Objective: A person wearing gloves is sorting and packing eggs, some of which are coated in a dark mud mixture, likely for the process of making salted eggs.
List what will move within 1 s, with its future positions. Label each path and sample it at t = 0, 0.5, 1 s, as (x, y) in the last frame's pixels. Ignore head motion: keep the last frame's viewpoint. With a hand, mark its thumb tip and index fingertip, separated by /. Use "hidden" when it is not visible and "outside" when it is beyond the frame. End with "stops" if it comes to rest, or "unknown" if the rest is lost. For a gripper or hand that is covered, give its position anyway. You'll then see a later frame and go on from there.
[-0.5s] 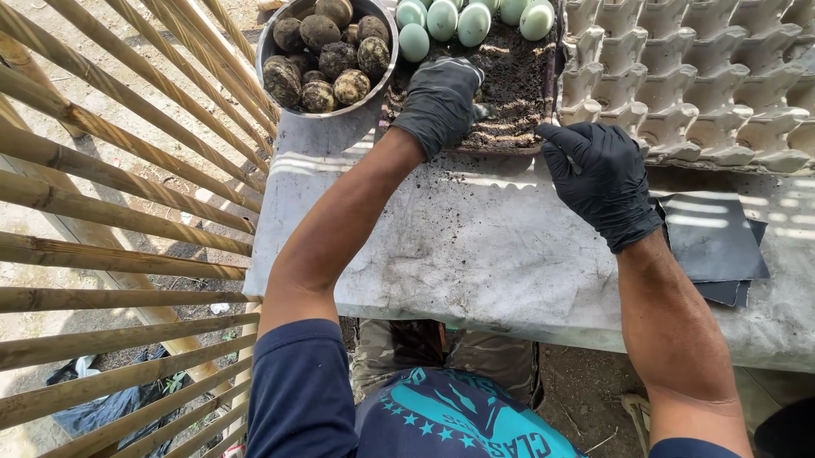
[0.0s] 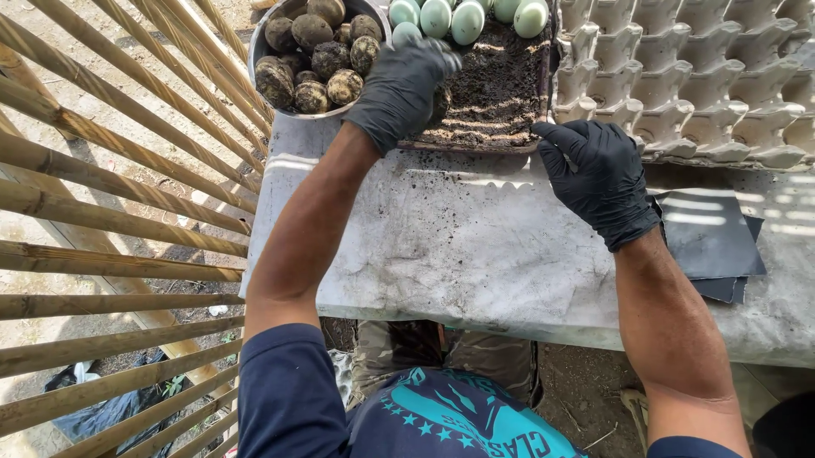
mud-coated egg: (438, 103) (439, 120) (423, 55)
left hand: (436, 82)/(437, 78) (427, 84)/(438, 97) (422, 66)/(445, 54)

